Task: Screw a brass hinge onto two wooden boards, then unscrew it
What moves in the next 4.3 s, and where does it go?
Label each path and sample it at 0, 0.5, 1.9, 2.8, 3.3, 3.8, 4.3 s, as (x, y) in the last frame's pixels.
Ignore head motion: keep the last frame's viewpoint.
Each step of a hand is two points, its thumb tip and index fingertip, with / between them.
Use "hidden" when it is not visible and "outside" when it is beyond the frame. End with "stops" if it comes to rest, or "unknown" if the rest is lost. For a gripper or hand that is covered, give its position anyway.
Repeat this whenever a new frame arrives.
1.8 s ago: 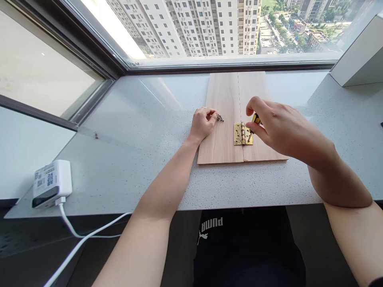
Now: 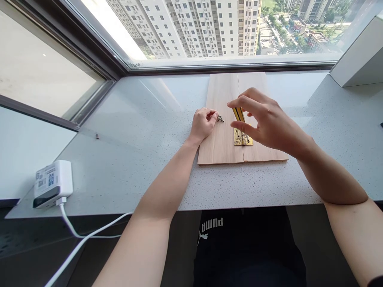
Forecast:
yellow and black screwdriver: (241, 120) (237, 120) (254, 123) (274, 75) (254, 101) (252, 109) (255, 110)
small metal screw: (248, 140) (248, 141) (247, 140) (238, 120) (221, 117) hidden hidden
left hand: (216, 114)/(218, 116) (216, 113)/(217, 116) (248, 143)/(248, 145) (236, 121)/(235, 123) (219, 116)/(222, 115) (224, 119)/(226, 113) (230, 122)/(219, 105)
right hand: (237, 119)/(229, 114) (237, 120)/(222, 110) (247, 118)/(230, 116) (267, 66)/(265, 69) (256, 103)/(255, 102) (253, 115)/(252, 111) (261, 118)/(270, 104)

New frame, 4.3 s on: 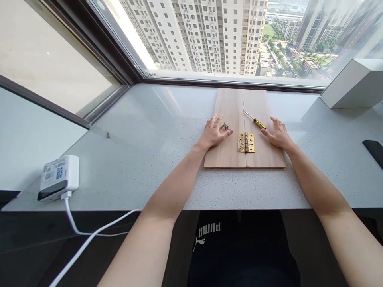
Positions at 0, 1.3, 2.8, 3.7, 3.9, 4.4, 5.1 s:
brass hinge: (246, 143) (246, 143) (258, 139) (254, 138) (259, 138) (260, 139) (247, 141)
left hand: (233, 131)/(223, 115) (234, 132)/(224, 117) (254, 140)/(254, 134) (250, 130)/(254, 131) (257, 142)/(256, 138) (254, 138)/(252, 135) (234, 135)/(237, 137)
right hand: (260, 129)/(268, 117) (256, 138)/(262, 120) (267, 122)/(246, 136) (262, 126)/(245, 133) (267, 122)/(252, 129) (261, 130)/(254, 129) (240, 154)/(239, 131)

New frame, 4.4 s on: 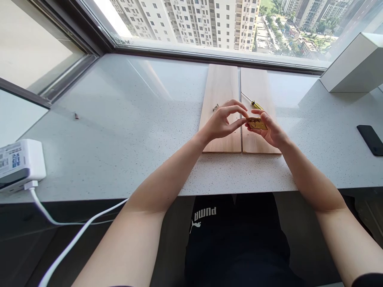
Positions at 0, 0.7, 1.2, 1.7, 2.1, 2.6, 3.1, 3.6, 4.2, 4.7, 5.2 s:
yellow and black screwdriver: (253, 104) (253, 104) (253, 104) (253, 104) (253, 104) (253, 104) (253, 104) (253, 104) (239, 109) (211, 110) (194, 105)
brass hinge: (256, 124) (242, 126) (241, 127) (241, 127) (241, 127) (241, 127) (254, 128) (254, 128) (240, 135) (209, 137) (188, 131)
light wooden board: (221, 105) (221, 105) (220, 107) (222, 107) (222, 107) (221, 107) (223, 107) (220, 108) (207, 117) (183, 113) (158, 109)
light wooden board: (258, 109) (258, 109) (257, 110) (256, 109) (256, 109) (256, 109) (256, 109) (255, 109) (242, 117) (217, 117) (198, 111)
pile of small screws: (215, 108) (215, 108) (215, 108) (215, 108) (215, 108) (215, 108) (215, 108) (215, 108) (202, 118) (164, 117) (150, 110)
left hand: (250, 121)/(248, 119) (228, 119)/(232, 121) (212, 104)/(205, 94) (214, 103)/(208, 97) (219, 107)/(210, 99) (222, 108)/(213, 98) (219, 107)/(213, 97) (210, 99)/(208, 93) (193, 109)/(193, 103) unknown
right hand: (259, 113)/(250, 113) (235, 140)/(234, 115) (272, 105)/(273, 101) (264, 108)/(267, 102) (263, 108)/(264, 103) (236, 142)/(233, 123) (259, 123)/(258, 109) (267, 104)/(271, 96) (248, 116)/(256, 104) (216, 121)/(227, 106) (191, 120)/(205, 102)

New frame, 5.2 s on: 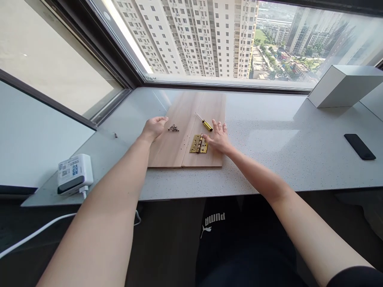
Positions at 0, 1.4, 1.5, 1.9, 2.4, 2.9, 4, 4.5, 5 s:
left hand: (166, 118)/(167, 120) (169, 111)/(164, 108) (175, 112)/(171, 107) (234, 164)/(237, 154) (237, 173)/(241, 167) (233, 175)/(238, 172) unknown
right hand: (202, 135)/(213, 120) (206, 125)/(212, 119) (209, 124)/(215, 119) (232, 150)/(234, 144) (260, 167)/(256, 165) (268, 175)/(264, 168) (316, 209)/(316, 209) (322, 214)/(331, 239) (303, 198)/(304, 193)

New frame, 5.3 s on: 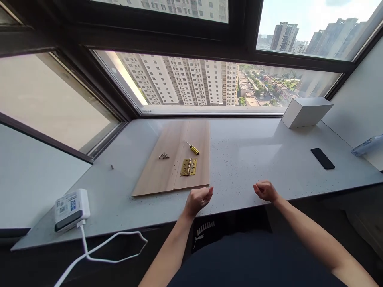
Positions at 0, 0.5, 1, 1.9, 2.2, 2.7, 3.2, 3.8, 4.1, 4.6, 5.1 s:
yellow and black screwdriver: (192, 148) (192, 148) (192, 148) (195, 148) (202, 149) (224, 153) (237, 153) (242, 152) stops
brass hinge: (189, 167) (189, 167) (189, 167) (194, 166) (200, 169) (225, 172) (240, 173) (245, 171) stops
light wooden board: (164, 155) (164, 155) (164, 155) (170, 155) (175, 158) (200, 161) (214, 160) (219, 159) stops
light wooden board: (194, 152) (194, 152) (194, 152) (197, 153) (208, 155) (227, 158) (241, 157) (245, 155) stops
pile of small screws: (163, 156) (163, 156) (163, 156) (166, 157) (173, 159) (198, 162) (213, 160) (218, 160) stops
left hand: (211, 187)/(204, 202) (213, 190)/(204, 203) (149, 163)/(143, 163) (162, 166)/(151, 165) (168, 169)/(158, 167) (192, 173)/(184, 170) (209, 172)/(202, 175) (214, 174)/(207, 172) (227, 193)/(218, 178) (237, 196)/(238, 189) (238, 195)/(238, 189)
right hand: (251, 191)/(249, 184) (248, 193)/(246, 186) (224, 174)/(226, 169) (206, 164)/(209, 160) unknown

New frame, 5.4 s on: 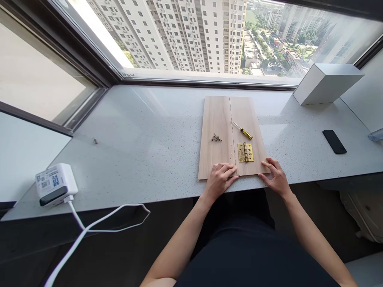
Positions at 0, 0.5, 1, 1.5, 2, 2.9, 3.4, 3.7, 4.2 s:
yellow and black screwdriver: (243, 132) (243, 132) (242, 129) (241, 124) (240, 121) (240, 117) stops
brass hinge: (246, 152) (246, 152) (244, 150) (243, 144) (243, 139) stops
light wooden board: (217, 136) (217, 135) (217, 133) (217, 129) (216, 125) (217, 121) stops
light wooden board: (247, 135) (247, 134) (245, 133) (245, 128) (243, 124) stops
pile of small screws: (216, 139) (216, 139) (216, 136) (215, 131) (215, 127) (216, 124) stops
left hand: (236, 175)/(237, 169) (236, 175)/(237, 168) (235, 172)/(235, 166) (234, 166)/(235, 160) (235, 160)/(235, 155) (236, 150)/(232, 148) (206, 121)/(205, 121) (225, 134)/(226, 128) (241, 147)/(243, 127)
right hand: (259, 173)/(260, 163) (259, 173)/(260, 162) (258, 170)/(256, 161) (256, 163)/(253, 155) (255, 158)/(251, 150) (253, 151)/(251, 145) (246, 124)/(248, 123) (245, 122)/(246, 120) (245, 122)/(245, 120)

